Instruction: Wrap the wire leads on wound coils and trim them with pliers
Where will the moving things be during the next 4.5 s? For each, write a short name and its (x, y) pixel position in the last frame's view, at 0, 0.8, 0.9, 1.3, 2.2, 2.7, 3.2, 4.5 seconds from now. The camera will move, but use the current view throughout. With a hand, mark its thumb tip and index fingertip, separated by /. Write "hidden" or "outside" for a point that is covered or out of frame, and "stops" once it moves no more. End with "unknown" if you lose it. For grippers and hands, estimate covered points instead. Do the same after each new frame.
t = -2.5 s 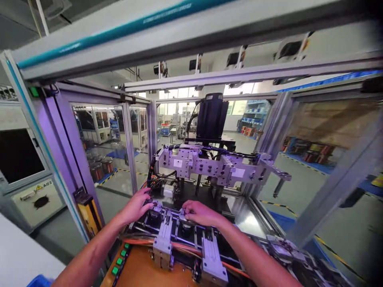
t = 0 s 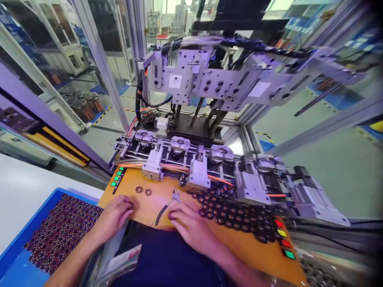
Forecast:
wound stator coil with red wire: (215, 176) (149, 194) (142, 196) stops
bare black stator core: hidden hidden (217, 215) (189, 216) (138, 199) (141, 128) (140, 132) hidden
left hand: (133, 208)/(135, 209) (153, 197)/(150, 186) (153, 200)/(148, 185) (166, 224)/(167, 204) (143, 206)/(144, 194) (128, 194)/(124, 183) (129, 192)/(127, 182) (149, 143)/(147, 134)
right hand: (173, 218)/(170, 220) (211, 225)/(209, 217) (209, 220)/(206, 213) (192, 222)/(188, 220) (145, 206)/(140, 208) (144, 133)/(142, 134) (143, 135)/(142, 137) (235, 222)/(229, 208)

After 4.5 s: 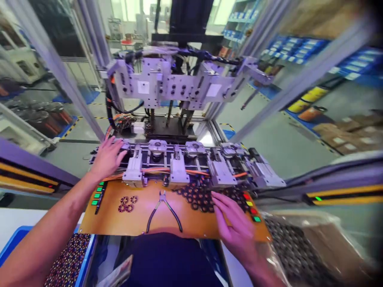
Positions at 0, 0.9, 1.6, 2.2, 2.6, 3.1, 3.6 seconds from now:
bare black stator core: hidden (171, 222) (157, 158) (158, 142) stops
left hand: (128, 152)/(125, 144) (168, 227)/(172, 215) (129, 204)/(126, 190) (114, 207)/(107, 198) (110, 206)/(101, 196) (129, 179)/(128, 167) (159, 156)/(162, 144)
right hand: (215, 210)/(208, 199) (175, 229)/(171, 227) (160, 163)/(156, 165) (160, 144)/(159, 147) (162, 144)/(158, 147) (150, 165)/(142, 162) unknown

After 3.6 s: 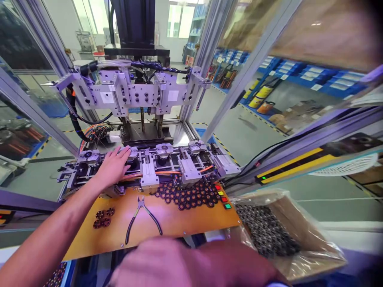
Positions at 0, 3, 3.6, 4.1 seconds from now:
left hand: (127, 165)/(130, 152) (102, 212)/(103, 202) (163, 155)/(166, 147) (167, 157)/(169, 148)

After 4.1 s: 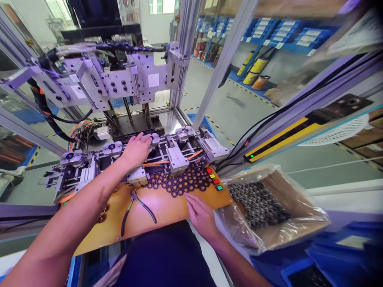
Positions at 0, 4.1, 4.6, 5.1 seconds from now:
right hand: (189, 203)/(181, 198) (194, 135)/(181, 133) (202, 129)/(190, 122) (219, 156)/(215, 142)

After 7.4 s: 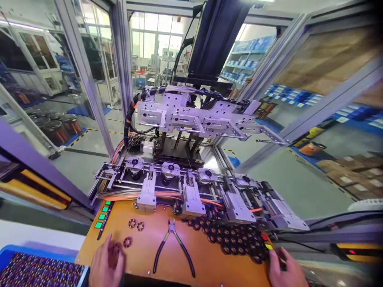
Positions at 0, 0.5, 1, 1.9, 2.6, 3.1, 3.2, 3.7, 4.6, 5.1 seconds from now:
wound stator coil with red wire: (114, 249) hidden hidden outside outside outside outside outside outside outside
right hand: (270, 249)/(273, 249) (269, 246)/(272, 246) (270, 249)/(267, 252) outside outside outside outside outside outside outside

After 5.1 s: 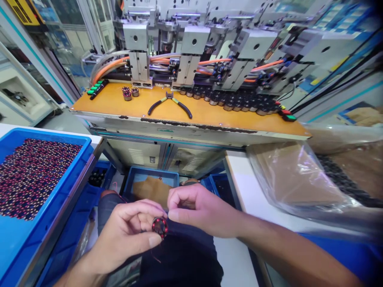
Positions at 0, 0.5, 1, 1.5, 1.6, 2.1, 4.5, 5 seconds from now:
wound stator coil with red wire: (160, 228) (165, 232) (162, 232) (160, 235) (159, 234) (160, 234) (155, 240) (149, 233)
left hand: (160, 241)/(164, 218) (165, 248)/(169, 222) (164, 249)/(166, 223) (161, 253)/(162, 226) (161, 254)/(163, 225) (167, 262)/(167, 225) (143, 258)/(162, 230) (133, 256)/(155, 223)
right hand: (167, 216)/(175, 219) (154, 214)/(165, 219) (167, 222)/(172, 232) (167, 226)/(174, 243) stops

